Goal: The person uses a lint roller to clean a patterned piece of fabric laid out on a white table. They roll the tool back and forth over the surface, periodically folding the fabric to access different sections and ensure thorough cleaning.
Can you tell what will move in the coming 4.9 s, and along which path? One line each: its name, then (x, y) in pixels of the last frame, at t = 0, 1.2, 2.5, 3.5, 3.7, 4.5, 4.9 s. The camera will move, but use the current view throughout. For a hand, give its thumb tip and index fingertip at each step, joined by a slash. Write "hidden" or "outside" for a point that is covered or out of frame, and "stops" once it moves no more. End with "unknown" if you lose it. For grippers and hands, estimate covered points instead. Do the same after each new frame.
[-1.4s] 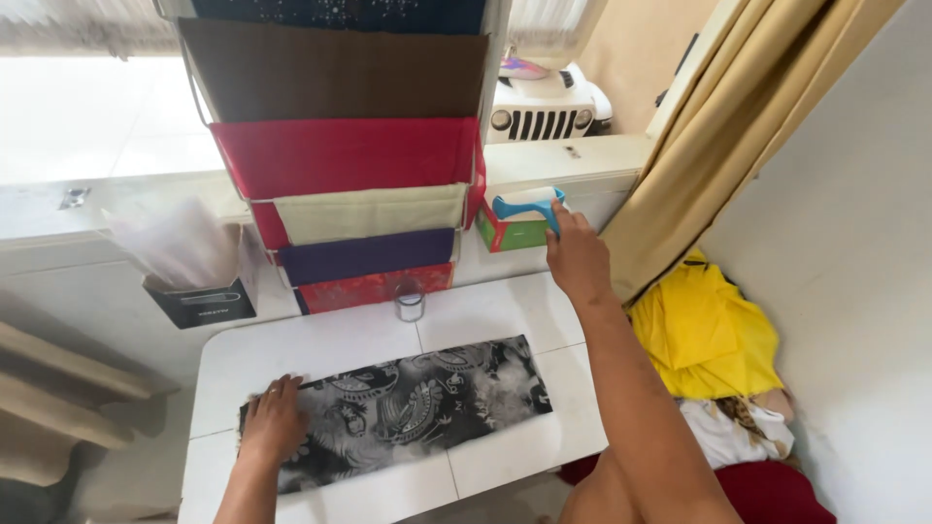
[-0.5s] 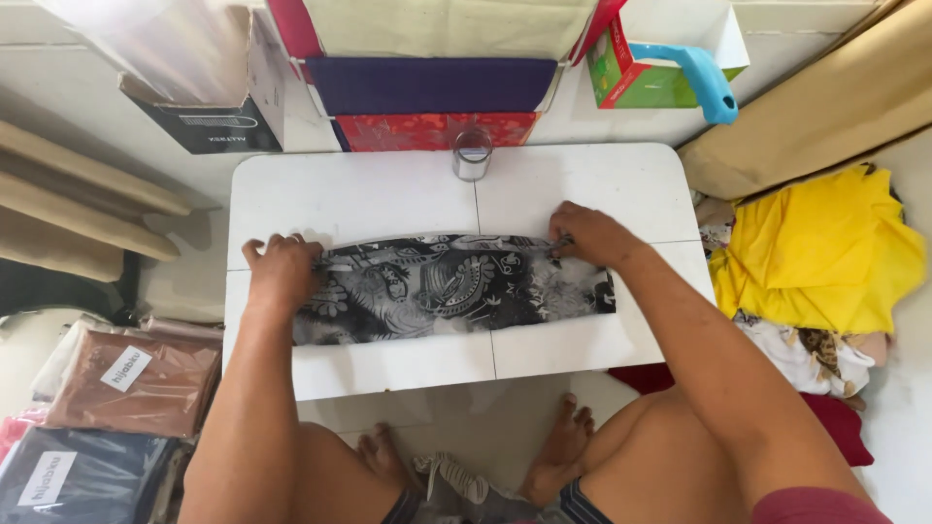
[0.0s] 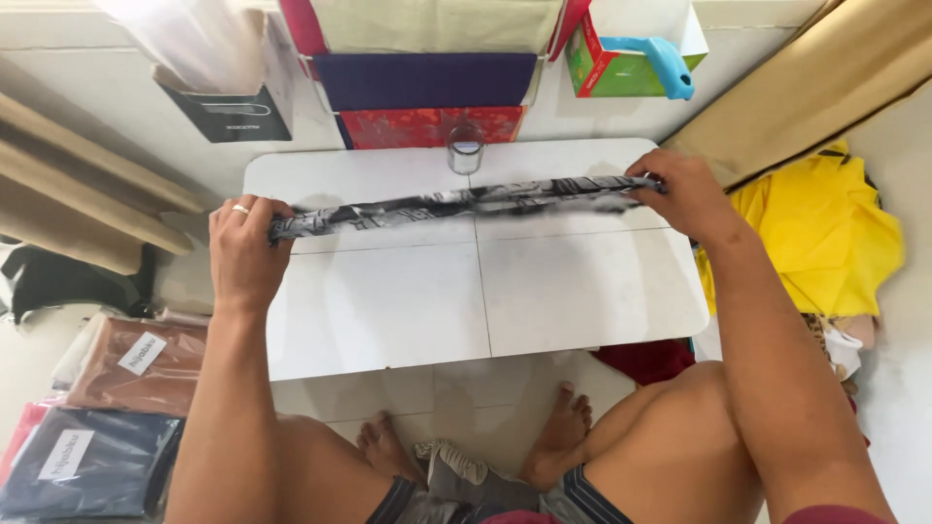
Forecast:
black and grey patterned fabric: (466, 204) (464, 275) (452, 284) (464, 282) stops
blue-handled lint roller: (651, 55) (651, 55) (482, 231) (578, 242) (602, 239) (571, 278) (564, 278)
left hand: (289, 230)/(285, 218) (316, 286)/(317, 238) (358, 271)/(366, 276) (354, 318)/(358, 272) (353, 323)/(358, 274) (353, 337)/(356, 275) (352, 336)/(356, 275)
right hand: (632, 196)/(628, 176) (568, 283)/(550, 231) (511, 235)/(501, 218) (617, 246)/(593, 229) (642, 241)/(620, 220) (617, 286)/(588, 267) (608, 285)/(581, 269)

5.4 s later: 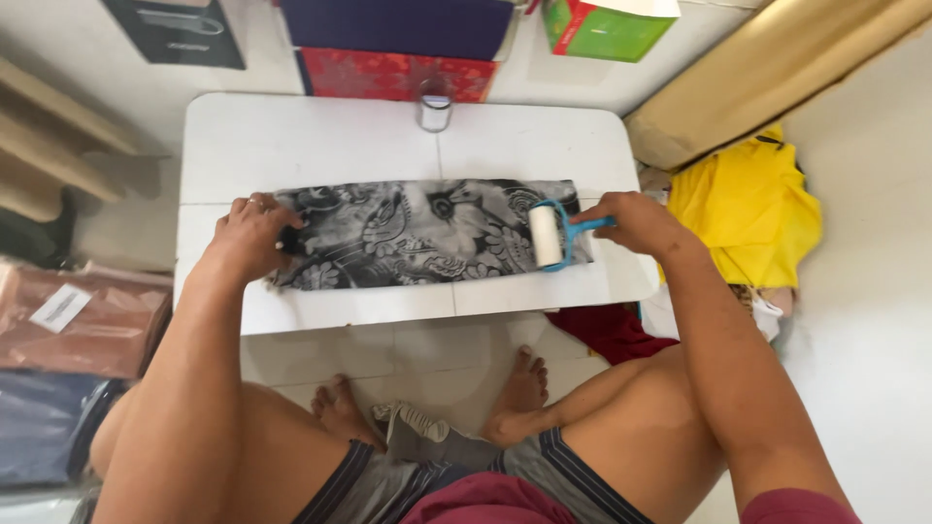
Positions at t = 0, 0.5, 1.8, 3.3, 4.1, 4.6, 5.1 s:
black and grey patterned fabric: (430, 233) (411, 234) (400, 238) (409, 234) (425, 231) (422, 228) (429, 232)
blue-handled lint roller: (556, 233) (448, 242) (348, 229) (462, 205) (554, 223) (557, 213) outside
left hand: (288, 263)/(294, 226) (280, 280)/(284, 234) (265, 249)/(264, 230) (275, 234)/(294, 220) (311, 250)/(316, 220) (314, 262)/(314, 224) (396, 237)/(384, 190)
right hand: (595, 236)/(573, 220) (475, 244)/(452, 235) (361, 228)/(335, 220) (499, 209)/(472, 196) (577, 229)/(575, 216) (578, 220)/(574, 207) outside

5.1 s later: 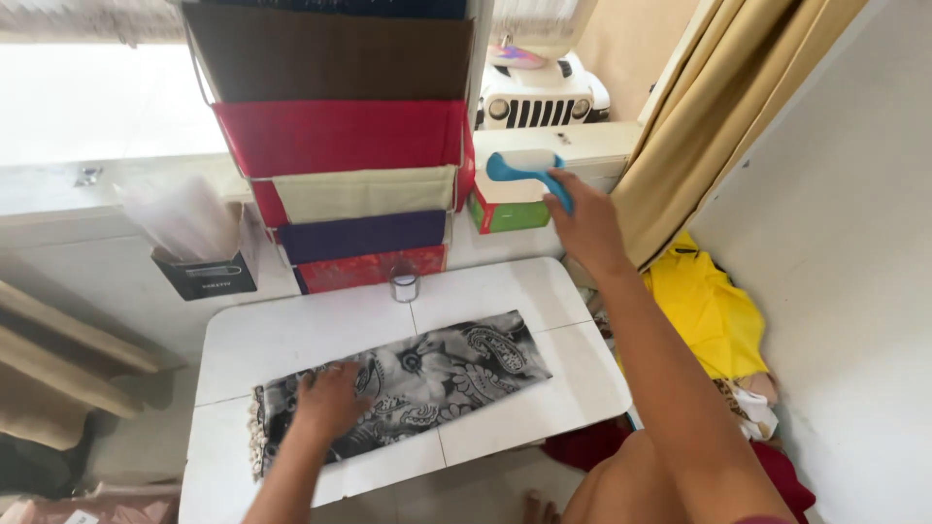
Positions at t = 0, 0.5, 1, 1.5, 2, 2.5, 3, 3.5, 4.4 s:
black and grey patterned fabric: (405, 389) (405, 390) (419, 402) (414, 401) (493, 384) (431, 414) (424, 417) (418, 401) (424, 407)
blue-handled lint roller: (529, 170) (527, 204) (527, 204) (527, 204) (527, 204) (527, 204) (527, 204) (527, 204) (418, 394)
left hand: (376, 399)/(363, 360) (408, 410)/(378, 376) (422, 420)/(391, 383) (463, 369)/(428, 341) (520, 360)/(492, 338) (366, 374)/(385, 382) (376, 393)/(383, 371) (415, 436)/(402, 388) (377, 459)/(369, 401)
right hand: (547, 193)/(548, 170) (468, 265)/(493, 234) (478, 405)/(486, 367) (521, 351)/(533, 346) (551, 306)/(563, 297) (369, 405)/(370, 382) (424, 406)/(435, 368) (425, 402)/(429, 351) (446, 396)/(434, 378)

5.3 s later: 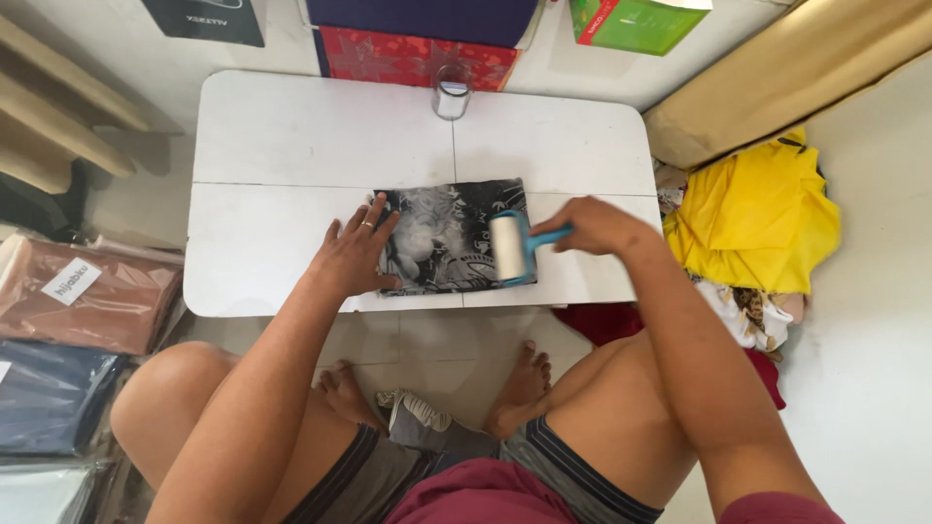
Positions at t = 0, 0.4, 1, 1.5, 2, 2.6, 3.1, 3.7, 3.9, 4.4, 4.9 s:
blue-handled lint roller: (517, 246) (435, 253) (414, 253) (408, 223) (416, 222) (497, 218) (515, 220) (494, 234) (487, 197) (495, 243) (464, 258)
left hand: (398, 286)/(396, 217) (391, 279)/(392, 218) (368, 230)/(375, 195) (362, 215)/(362, 187) (349, 219)/(364, 185) (371, 235)/(381, 222) (375, 232)/(385, 222) (387, 251)/(383, 241) (389, 254)/(386, 245) (384, 253)/(386, 250) (381, 269)/(386, 273)
right hand: (554, 249)/(530, 233) (474, 254)/(450, 241) (450, 250)/(424, 241) (445, 228)/(425, 215) (453, 223)/(428, 213) (537, 223)/(512, 206) (549, 223)/(531, 205) (518, 232)/(515, 226) (508, 215)/(502, 201) (523, 246)/(518, 231) (481, 265)/(476, 254)

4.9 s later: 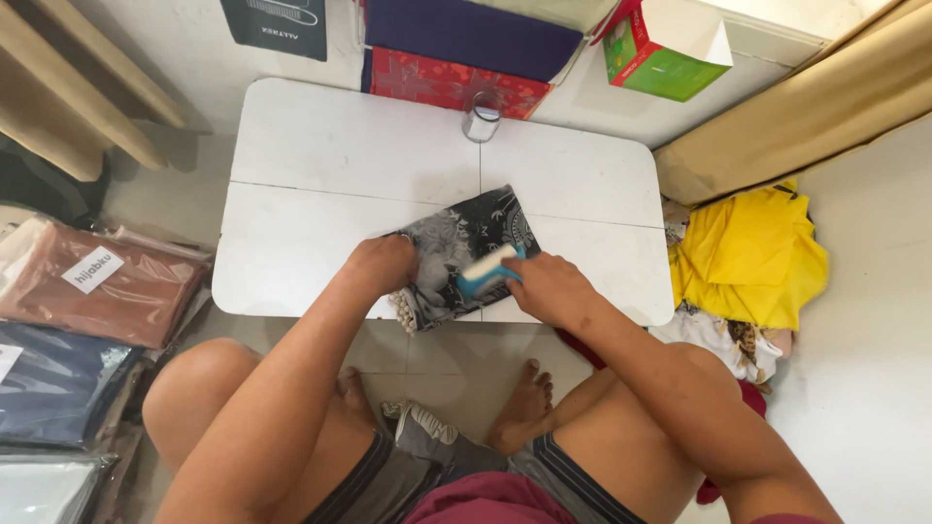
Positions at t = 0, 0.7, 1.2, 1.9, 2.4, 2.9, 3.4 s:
black and grey patterned fabric: (466, 258) (464, 256) (468, 258) (469, 263) (471, 273) (486, 201) (470, 250)
blue-handled lint roller: (492, 271) (445, 291) (459, 307) (682, 25) (695, 60) stops
left hand: (404, 277)/(410, 281) (396, 250)/(403, 251) (403, 255)/(402, 254) (430, 250)/(417, 194) (433, 254)/(450, 230) (426, 192)/(437, 185) (440, 271)/(443, 251)
right hand: (512, 279)/(505, 268) (456, 318)/(457, 298) (476, 331)/(473, 310) (713, 32)/(709, 33) (498, 260)/(460, 184) (537, 210)/(529, 187) (536, 259)/(538, 229)

